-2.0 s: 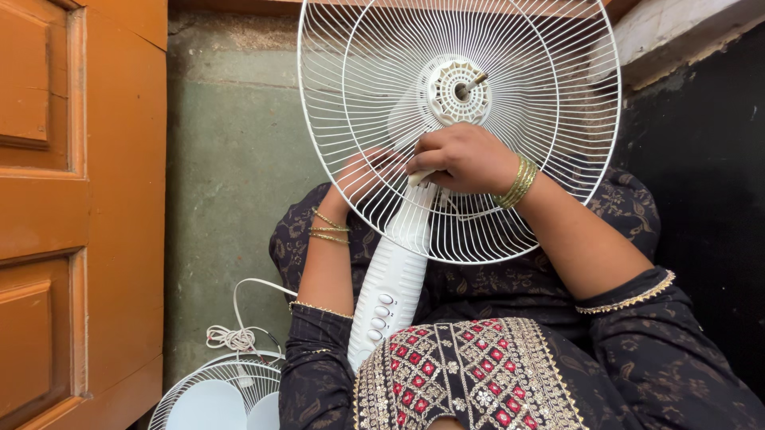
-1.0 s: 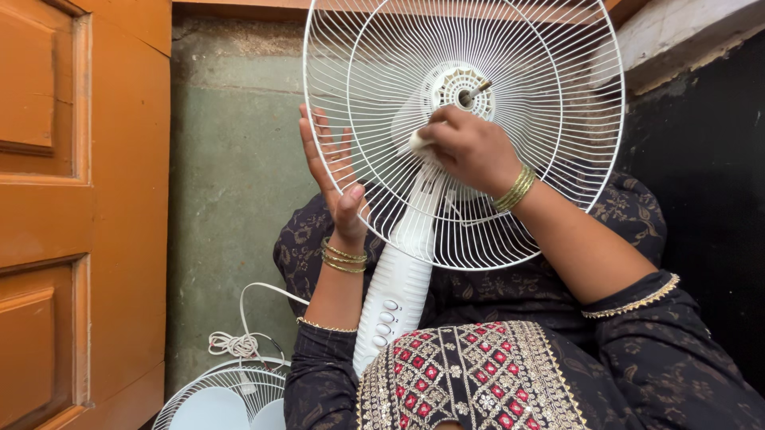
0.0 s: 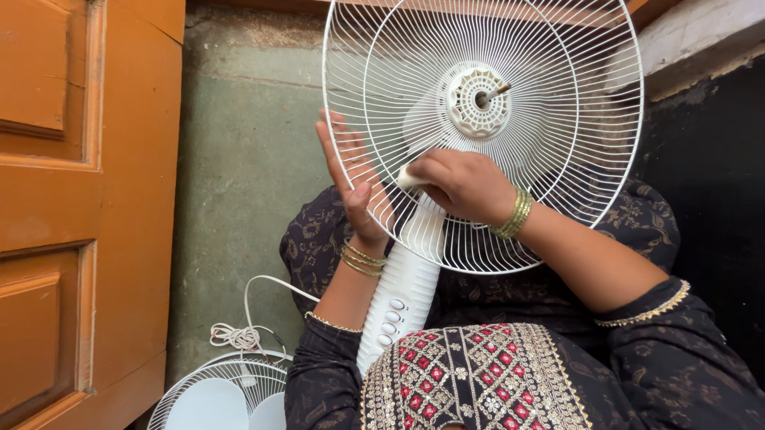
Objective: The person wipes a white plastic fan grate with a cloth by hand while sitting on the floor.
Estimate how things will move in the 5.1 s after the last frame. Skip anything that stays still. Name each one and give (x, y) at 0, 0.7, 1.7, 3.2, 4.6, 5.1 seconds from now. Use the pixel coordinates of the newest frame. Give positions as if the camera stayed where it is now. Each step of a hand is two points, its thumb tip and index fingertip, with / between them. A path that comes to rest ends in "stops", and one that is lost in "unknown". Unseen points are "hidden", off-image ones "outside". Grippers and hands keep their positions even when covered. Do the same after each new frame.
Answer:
cream cleaning cloth: (412, 178) (409, 192) (414, 210) (427, 237) (422, 234) (426, 230)
left hand: (370, 189)/(322, 121) (366, 184)/(334, 118) (361, 189)/(335, 115) (358, 188)/(333, 113) (366, 201)/(343, 108) (361, 205)/(345, 107)
right hand: (415, 190)/(413, 173) (425, 206)/(406, 203) (431, 218)/(418, 217) (442, 242)/(431, 232) (422, 247)/(414, 233) (422, 243)/(415, 223)

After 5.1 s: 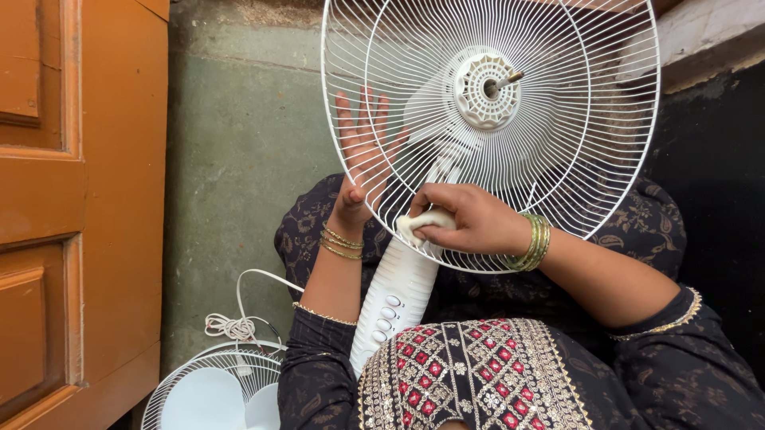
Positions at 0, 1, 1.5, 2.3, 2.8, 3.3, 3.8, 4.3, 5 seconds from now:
white fan with wire grate: (486, 90) (483, 92) (483, 94) (490, 83) (495, 100) (468, 98) (467, 98) (457, 91) (471, 91)
cream cleaning cloth: (426, 222) (425, 226) (415, 221) (421, 170) (403, 157) (434, 132) (421, 169) (440, 193) (490, 123)
left hand: (359, 196)/(343, 91) (357, 201)/(345, 94) (355, 202)/(345, 95) (369, 178)/(322, 89) (412, 175)/(379, 109) (424, 196)/(395, 163) (410, 205)/(396, 164) (403, 201)/(393, 162) (499, 280)/(484, 228)
right hand: (421, 235)/(415, 215) (423, 242)/(416, 219) (419, 236)/(410, 216) (422, 181)/(422, 161) (414, 176)/(404, 154) (436, 151)/(442, 129) (424, 181)/(435, 166) (444, 203)/(455, 192) (498, 126)/(512, 118)

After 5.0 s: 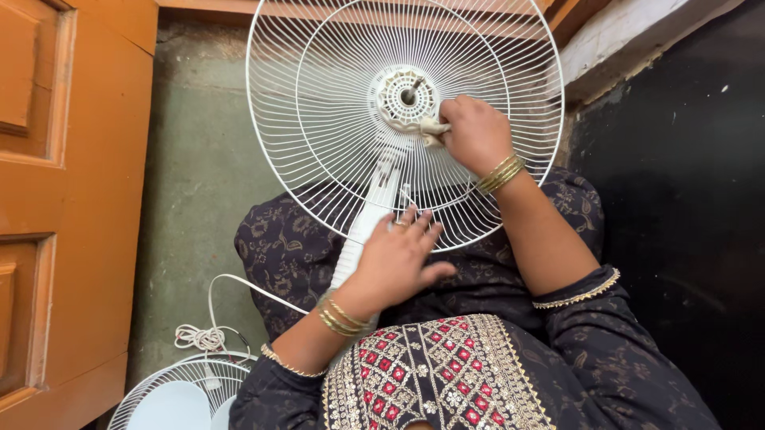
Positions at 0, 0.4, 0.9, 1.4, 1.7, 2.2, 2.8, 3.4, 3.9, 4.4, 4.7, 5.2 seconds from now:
cream cleaning cloth: (430, 129) (437, 198) (440, 153) (459, 141) (456, 151) (455, 157) (449, 157) (447, 162) (466, 131) (426, 83) (453, 68) (434, 78)
left hand: (446, 264)/(431, 220) (435, 261)/(424, 208) (439, 265)/(427, 213) (442, 264)/(429, 214) (449, 226)/(431, 187) (406, 150)/(398, 115) (409, 173)/(398, 136) (411, 167)/(398, 135) (410, 172)/(402, 135) stops
right hand: (437, 131)/(448, 124) (443, 198)/(438, 186) (433, 154)/(441, 140) (449, 131)/(458, 121) (438, 144)/(433, 104) (438, 155)/(428, 98) (433, 153)/(422, 100) (428, 155)/(417, 98) (454, 111)/(449, 86) (414, 99)/(420, 80) (442, 73)/(446, 63) (421, 88)/(427, 80)

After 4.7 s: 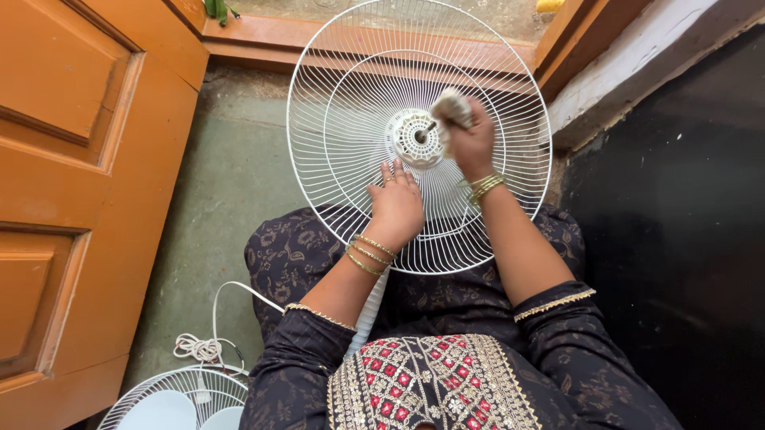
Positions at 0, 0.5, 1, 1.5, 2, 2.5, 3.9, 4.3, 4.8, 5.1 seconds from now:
white fan with wire grate: (418, 139) (416, 137) (415, 137) (417, 137) (415, 141) (410, 139) (379, 150) (392, 161) (386, 151) (384, 148)
cream cleaning cloth: (451, 111) (434, 119) (437, 114) (555, 99) (539, 120) (535, 164) (495, 220) (507, 247) (497, 218) (498, 181)
left hand: (412, 200)/(405, 167) (414, 202)/(405, 168) (413, 200)/(406, 168) (422, 212)/(412, 166) (367, 326)/(333, 260) (288, 280)/(280, 217) (265, 173)/(263, 164) (270, 178)/(267, 163) (281, 190)/(258, 175) (294, 215)/(259, 200)
right hand: (440, 115)/(444, 107) (422, 127)/(428, 121) (418, 126)/(429, 118) (539, 106)/(565, 95) (534, 116)/(543, 118) (534, 164)/(546, 162) (491, 205)/(491, 207) (502, 231)/(508, 239) (499, 203)/(508, 201) (499, 165)/(525, 154)

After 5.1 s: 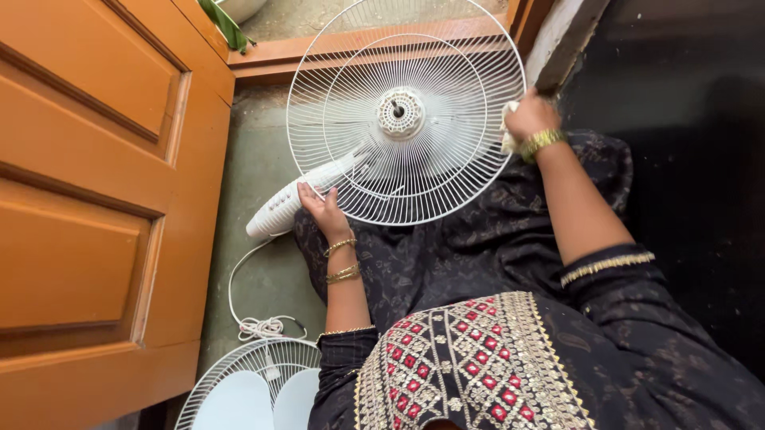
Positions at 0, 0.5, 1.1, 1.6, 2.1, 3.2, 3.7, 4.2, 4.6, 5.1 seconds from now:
cream cleaning cloth: (510, 125) hidden hidden hidden (517, 109) (508, 105) (502, 104) (508, 111) (511, 113) (505, 131)
left hand: (331, 189)/(300, 182) (376, 202)/(333, 208) (331, 186)/(317, 175) (422, 251)/(397, 202) (413, 187)/(412, 174) (496, 272)/(491, 271) (472, 259)/(448, 251) (404, 236)/(398, 232) (411, 224)/(414, 218) (301, 146)/(298, 148)
right hand: (508, 109)/(530, 96) (513, 97)/(539, 83) (491, 106)/(521, 80) (493, 107)/(531, 68) (524, 87)/(528, 85) (516, 77)/(522, 79) (511, 76)/(516, 76) (517, 87)/(521, 87) (516, 91)/(524, 92) (503, 114)/(522, 109)

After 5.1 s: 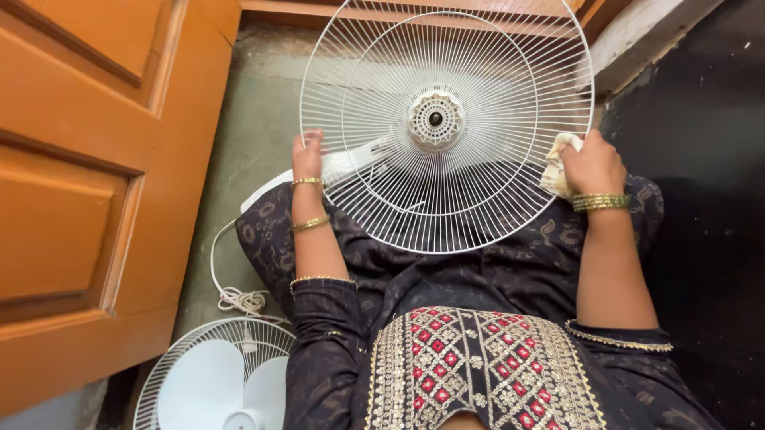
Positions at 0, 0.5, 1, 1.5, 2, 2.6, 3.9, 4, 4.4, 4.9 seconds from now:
cream cleaning cloth: (558, 165) (561, 170) (578, 158) (445, 148) (412, 198) (427, 175) (416, 186) (415, 190) (415, 185) (410, 198)
left hand: (318, 127)/(313, 127) (311, 148)/(315, 113) (315, 150)/(314, 106) (320, 149)/(297, 104) (316, 142)/(314, 107) (317, 145)/(312, 106) (317, 144)/(312, 107) (319, 144)/(313, 108) (318, 144)/(311, 108) (336, 144)/(297, 115)
right hand: (562, 146)/(585, 143) (562, 151)/(588, 150) (579, 148)/(602, 147) (430, 163)/(433, 153) (397, 216)/(384, 202) (411, 187)/(397, 171) (417, 205)/(397, 173) (413, 201)/(395, 172) (412, 198)/(393, 170) (409, 213)/(386, 185)

